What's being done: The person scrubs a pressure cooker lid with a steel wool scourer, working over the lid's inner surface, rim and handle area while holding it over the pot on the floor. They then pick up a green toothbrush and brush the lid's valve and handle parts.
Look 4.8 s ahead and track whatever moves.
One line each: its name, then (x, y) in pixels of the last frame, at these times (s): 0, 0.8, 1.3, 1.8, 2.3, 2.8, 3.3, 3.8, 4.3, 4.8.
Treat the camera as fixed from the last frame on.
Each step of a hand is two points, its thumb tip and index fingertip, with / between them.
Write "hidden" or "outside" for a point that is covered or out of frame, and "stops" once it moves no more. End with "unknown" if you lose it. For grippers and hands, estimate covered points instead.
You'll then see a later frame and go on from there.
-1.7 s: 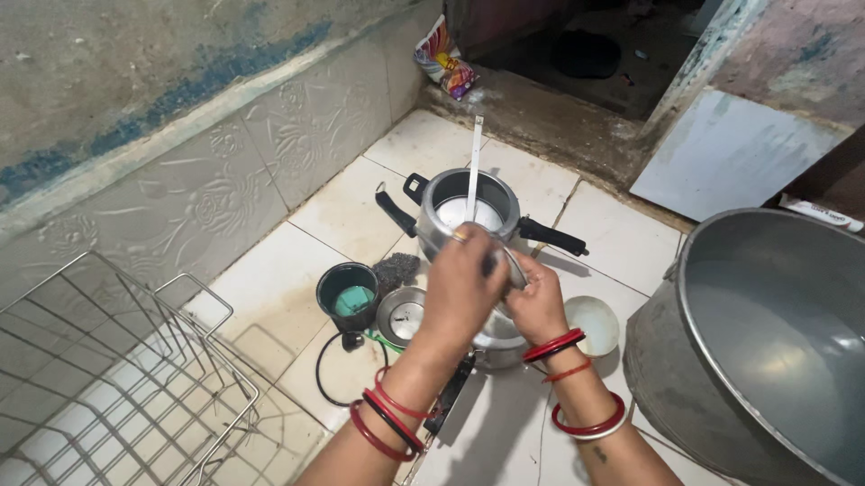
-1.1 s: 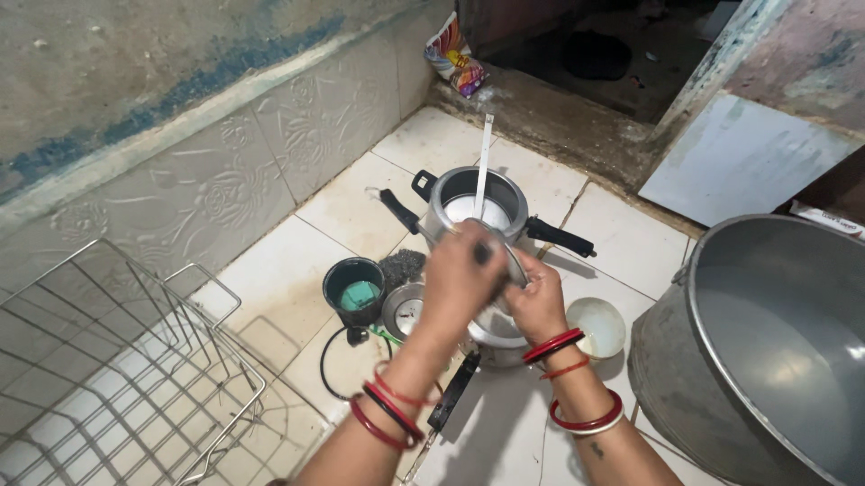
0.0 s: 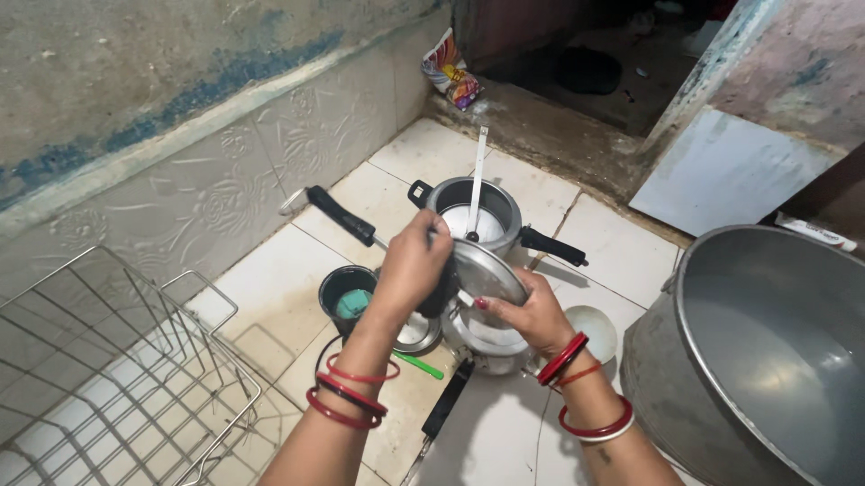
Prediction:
pressure cooker lid with black handle: (484, 277) (498, 248) (494, 247) (490, 248) (495, 250) (500, 261) (503, 259) (504, 260) (489, 264) (495, 277)
dark steel wool scourer: (439, 283) (502, 275) (504, 283) (501, 284) (499, 276) (494, 266) (500, 272) (499, 267) (446, 260) (442, 272)
left hand: (445, 232)/(441, 232) (512, 271)/(513, 257) (515, 276)/(512, 266) (514, 271)/(509, 261) (511, 269)/(511, 259) (504, 263)/(498, 237) (514, 273)/(504, 237) (512, 261)/(501, 239) (440, 220)/(431, 217) (445, 235)/(445, 230)
right hand: (486, 303)/(479, 278) (502, 280)/(499, 255) (502, 281)/(496, 265) (503, 275)/(495, 256) (505, 272)/(495, 252) (500, 287)/(490, 263) (497, 278)/(493, 273) (500, 285)/(493, 262) (497, 290)/(499, 260) (522, 278)/(514, 255)

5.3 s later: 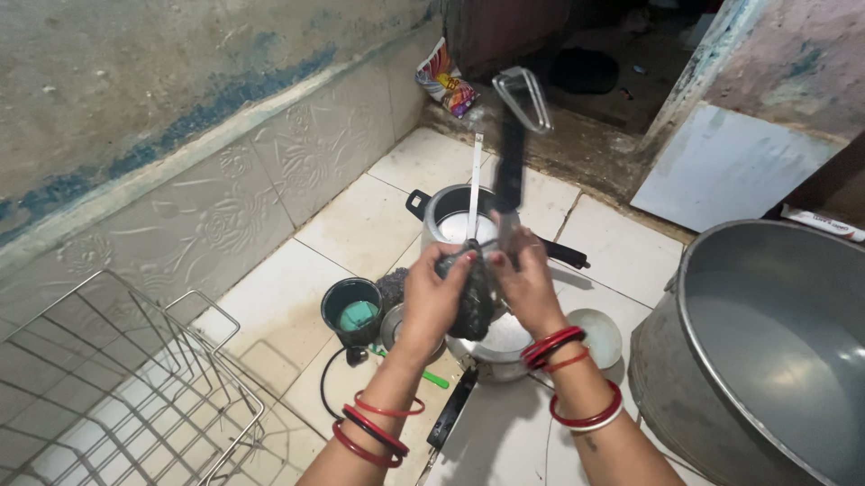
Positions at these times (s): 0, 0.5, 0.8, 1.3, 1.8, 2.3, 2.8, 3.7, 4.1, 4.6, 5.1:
pressure cooker lid with black handle: (497, 270) (476, 257) (485, 251) (486, 253) (478, 263) (500, 252) (514, 237) (516, 245) (485, 266) stops
dark steel wool scourer: (469, 294) (457, 289) (461, 289) (432, 272) (419, 269) (458, 290) (491, 304) (475, 312) (436, 284) stops
left hand: (468, 257)/(464, 257) (431, 250)/(430, 250) (439, 244)/(437, 246) (429, 230)/(424, 226) (422, 236)/(414, 227) (436, 243)/(443, 239) (466, 264)/(457, 245) (465, 263)/(460, 262) (426, 248)/(421, 241) (421, 246)/(415, 237) (421, 248)/(415, 246)
right hand: (492, 256)/(496, 220) (529, 266)/(492, 257) (499, 273)/(476, 266) (502, 276)/(495, 260) (497, 288)/(493, 273) (522, 270)/(516, 256) (524, 264)/(515, 252) (524, 269)/(523, 256) (503, 287)/(496, 269) stops

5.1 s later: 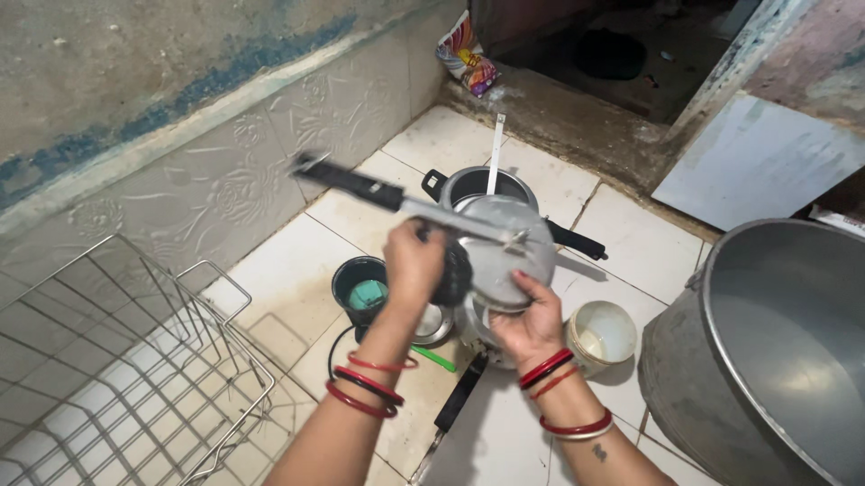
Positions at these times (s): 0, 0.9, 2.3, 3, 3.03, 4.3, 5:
pressure cooker lid with black handle: (503, 251) (501, 236) (470, 283) (457, 268) (454, 268) (462, 265) (471, 270)
dark steel wool scourer: (450, 269) (519, 301) (447, 281) (426, 254) (421, 254) (450, 275) (463, 283)
left hand: (439, 228)/(432, 225) (521, 283)/(524, 282) (457, 258)/(451, 244) (427, 243)/(428, 225) (425, 244)/(428, 227) (458, 237)/(448, 230) (487, 277)/(485, 264)
right hand: (517, 275)/(508, 259) (555, 242)/(504, 237) (463, 309)/(458, 278) (462, 296)/(457, 269) (461, 295)/(456, 267) (456, 291)/(447, 254) (469, 287)/(461, 245)

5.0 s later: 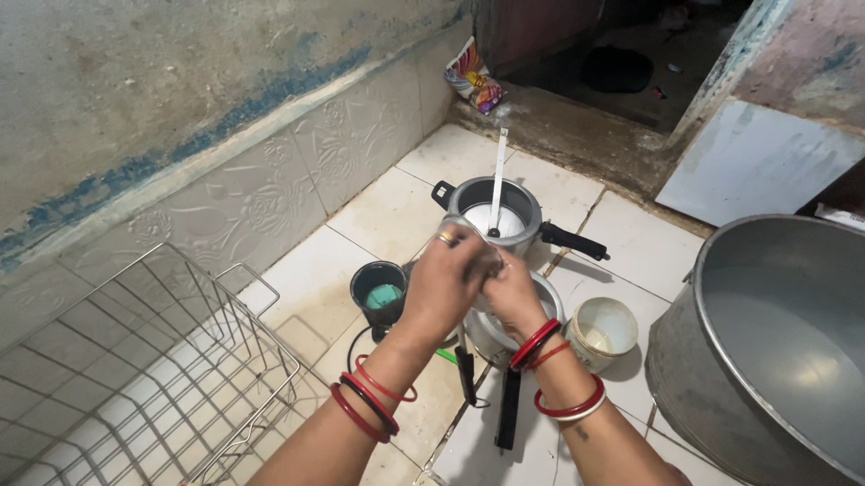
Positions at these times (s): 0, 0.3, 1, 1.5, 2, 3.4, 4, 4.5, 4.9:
dark steel wool scourer: (468, 269) (440, 241) (469, 255) (471, 257) (473, 255) (455, 245) (448, 246) (458, 248) (451, 242)
left hand: (489, 263)/(487, 251) (464, 228)/(461, 223) (488, 254)/(483, 245) (485, 255)/(484, 249) (488, 253)/(483, 242) (474, 242)/(467, 232) (464, 241)/(457, 233) (474, 246)/(470, 234) (469, 238)/(463, 231)

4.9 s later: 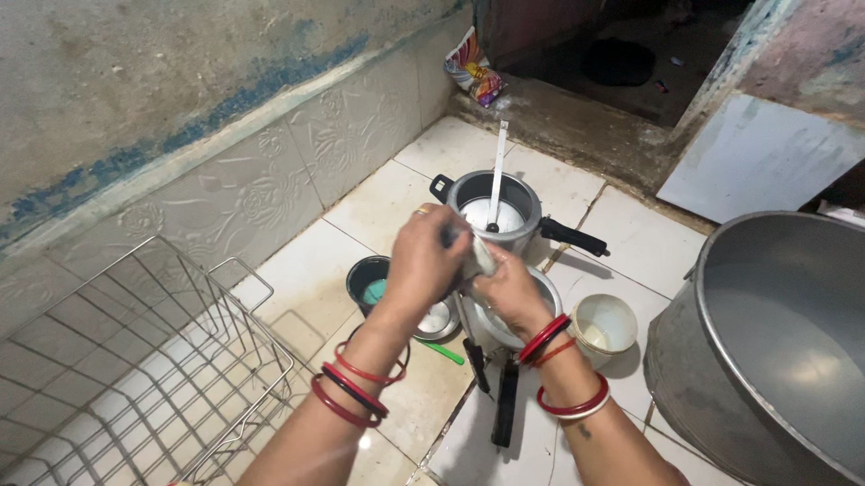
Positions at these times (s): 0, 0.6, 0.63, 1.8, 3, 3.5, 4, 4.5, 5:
pressure cooker lid with black handle: (476, 258) (469, 257) (469, 257) (466, 254) (474, 257) (488, 257) (493, 257) (486, 249) (486, 246)
dark steel wool scourer: (449, 239) (438, 269) (437, 269) (431, 262) (443, 268) (461, 235) (474, 243) (484, 252) (487, 255)
left hand: (467, 235)/(461, 228) (457, 229)/(449, 223) (457, 229)/(449, 223) (449, 221)/(442, 219) (458, 227)/(454, 220) (477, 231)/(469, 224) (487, 244)/(484, 239) (497, 252)/(494, 244) (499, 253)/(494, 244)
right hand: (472, 284)/(465, 243) (470, 285)/(461, 243) (469, 285)/(461, 242) (470, 284)/(458, 243) (476, 286)/(471, 243) (484, 278)/(473, 236) (488, 273)/(475, 236) (484, 264)/(476, 234) (481, 256)/(472, 235)

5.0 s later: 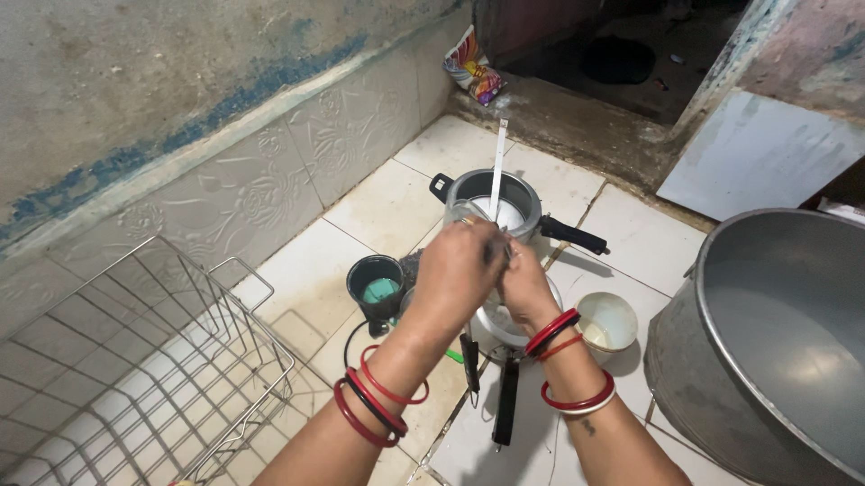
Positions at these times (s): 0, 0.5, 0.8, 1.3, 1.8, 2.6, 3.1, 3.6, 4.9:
pressure cooker lid with black handle: (487, 243) (488, 244) (479, 255) (478, 253) (481, 252) (480, 254) (474, 255) (472, 255) (482, 258)
dark steel wool scourer: (488, 251) (488, 252) (450, 230) (446, 231) (451, 227) (454, 233) (444, 233) (440, 231) (460, 240)
left hand: (500, 250)/(495, 241) (498, 249)/(492, 244) (471, 223)/(466, 219) (467, 221)/(462, 218) (467, 219)/(464, 217) (471, 229)/(467, 223) (462, 221)/(457, 215) (459, 219)/(455, 215) (477, 235)/(475, 229)
right hand: (482, 253)/(473, 232) (482, 252)/(473, 233) (478, 276)/(468, 236) (475, 278)/(466, 237) (480, 275)/(468, 239) (471, 272)/(465, 239) (470, 277)/(461, 236) (466, 277)/(458, 235) (474, 273)/(465, 233)

